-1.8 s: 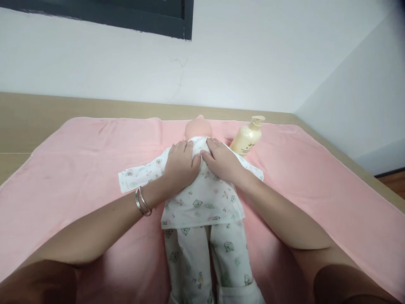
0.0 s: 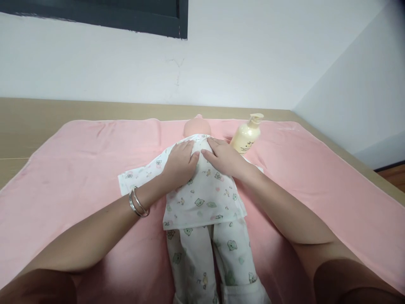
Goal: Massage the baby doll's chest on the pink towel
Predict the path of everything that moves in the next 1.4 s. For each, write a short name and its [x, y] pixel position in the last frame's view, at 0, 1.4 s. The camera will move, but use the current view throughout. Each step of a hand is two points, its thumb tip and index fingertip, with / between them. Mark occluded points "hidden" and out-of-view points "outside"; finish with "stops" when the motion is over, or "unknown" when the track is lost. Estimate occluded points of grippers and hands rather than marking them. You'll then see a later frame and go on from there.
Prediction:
right hand: [204, 148]/[205, 149] [197, 168]/[199, 149]

